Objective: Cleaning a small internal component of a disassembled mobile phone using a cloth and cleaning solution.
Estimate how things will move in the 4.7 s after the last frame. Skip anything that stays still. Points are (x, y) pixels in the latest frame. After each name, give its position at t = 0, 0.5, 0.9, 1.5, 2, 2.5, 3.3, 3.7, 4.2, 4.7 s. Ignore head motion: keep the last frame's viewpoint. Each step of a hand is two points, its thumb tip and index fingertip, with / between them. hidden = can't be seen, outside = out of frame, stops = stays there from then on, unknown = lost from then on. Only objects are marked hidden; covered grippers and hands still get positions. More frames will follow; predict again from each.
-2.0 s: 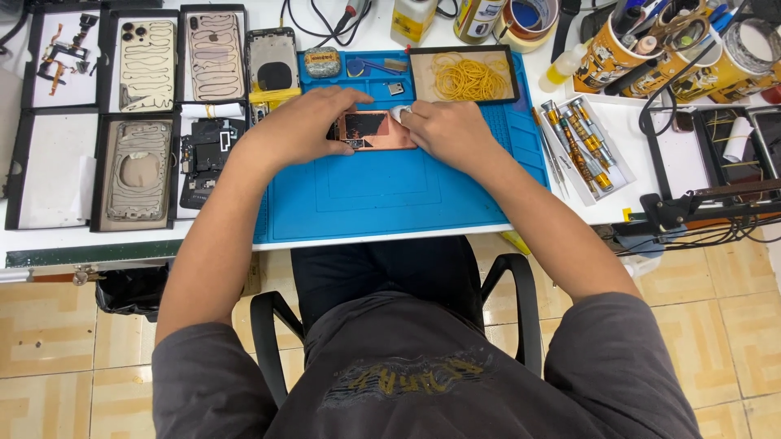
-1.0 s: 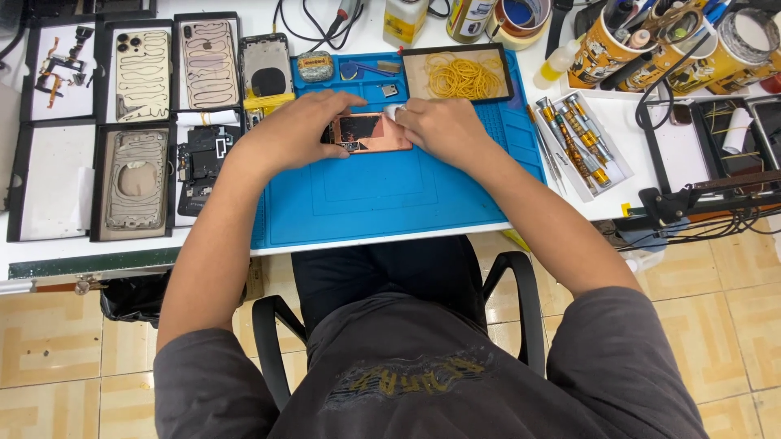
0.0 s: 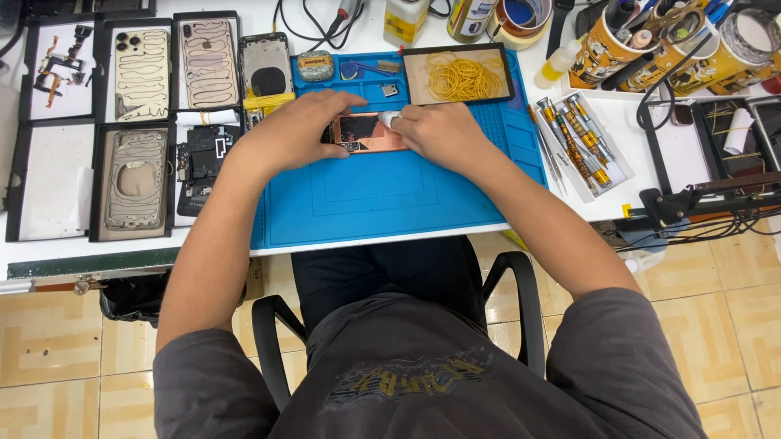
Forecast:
right hand: (402, 132)/(401, 131) (397, 135)/(395, 137) (396, 136)/(396, 138) (402, 132)/(398, 134) (403, 129)/(398, 127) (402, 133)/(396, 135) (398, 134)/(386, 128) (399, 127)/(388, 118) (400, 129)/(387, 121) (399, 131)/(393, 125)

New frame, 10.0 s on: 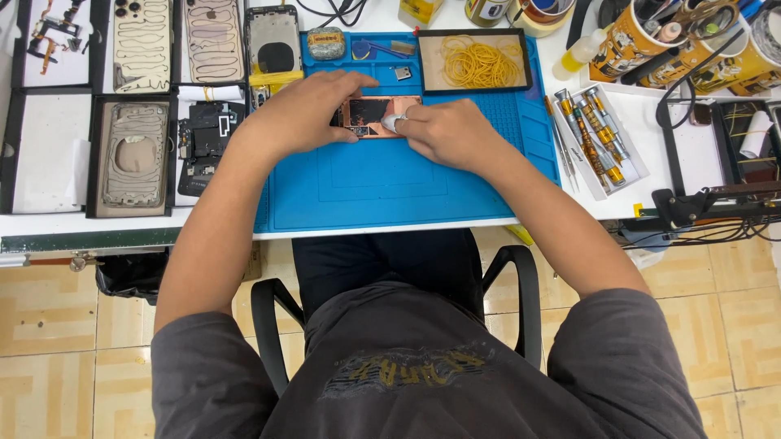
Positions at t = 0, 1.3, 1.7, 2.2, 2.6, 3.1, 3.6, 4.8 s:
small white cleaning cloth: (390, 122) (392, 122) (395, 118) (396, 115) (390, 124) (399, 112) (398, 114) outside
left hand: (352, 142)/(373, 86) (352, 145)/(376, 64) (352, 145)/(375, 67) (353, 145)/(376, 68) (356, 143)/(377, 66) (354, 144)/(379, 68) (356, 145)/(379, 69) (387, 100)/(392, 19)
right hand: (407, 134)/(388, 123) (411, 133)/(389, 123) (410, 128)/(392, 117) (411, 127)/(394, 116) (408, 138)/(385, 125) (410, 128)/(401, 116) (410, 126)/(393, 113) (449, 9)/(458, 50)

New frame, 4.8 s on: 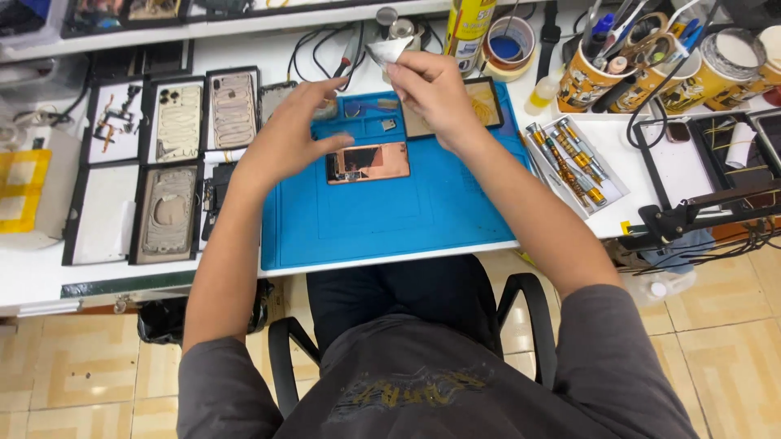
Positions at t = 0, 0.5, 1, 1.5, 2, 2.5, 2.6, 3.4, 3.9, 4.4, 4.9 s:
small white cleaning cloth: (389, 51) (391, 69) (373, 101) (359, 109) (370, 100) (375, 95) (373, 88) (363, 102) (356, 95) (357, 102) (361, 99)
left hand: (350, 142)/(346, 80) (345, 75)/(368, 63) (363, 95)/(369, 100) (333, 71)/(344, 84) (362, 94)/(340, 64) (359, 97)/(360, 83) (357, 96)/(361, 84) (353, 85)/(352, 88) (335, 74)/(339, 75) (341, 77)/(344, 79) (339, 78)/(346, 78)
right hand: (387, 66)/(400, 96) (396, 86)/(394, 87) (376, 106)/(371, 113) (370, 102)/(373, 114) (383, 73)/(381, 88) (392, 62)/(390, 81) (389, 63)/(395, 42) (371, 94)/(370, 92) (374, 91)/(368, 94) (371, 101)/(372, 101) (380, 94)/(372, 93)

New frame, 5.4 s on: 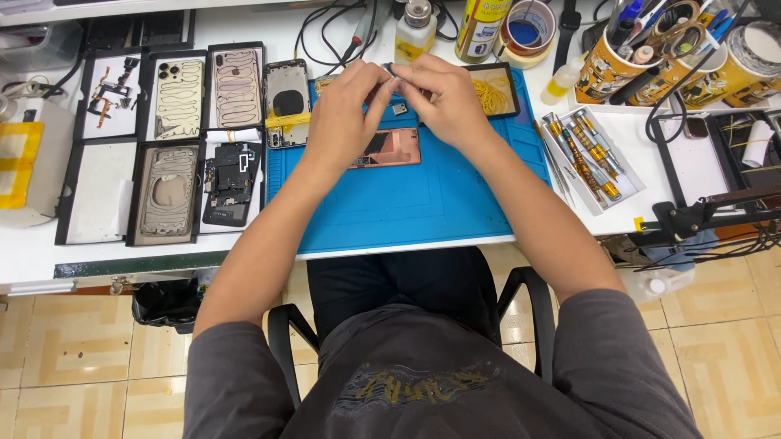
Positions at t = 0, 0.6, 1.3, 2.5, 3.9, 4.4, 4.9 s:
small white cleaning cloth: (389, 73) (409, 99) (400, 74) (440, 4) (397, 142) stops
left hand: (394, 84)/(389, 94) (404, 92)/(395, 97) (397, 84)/(400, 67) (399, 93)/(394, 65) (534, 208)/(574, 223) (535, 207)/(572, 220) (402, 119)/(395, 80)
right hand: (400, 82)/(388, 67) (392, 103)/(403, 112) (403, 79)/(395, 91) (443, 0)/outside (403, 144)/(399, 143) (395, 149)/(395, 146) (393, 152)/(396, 147)

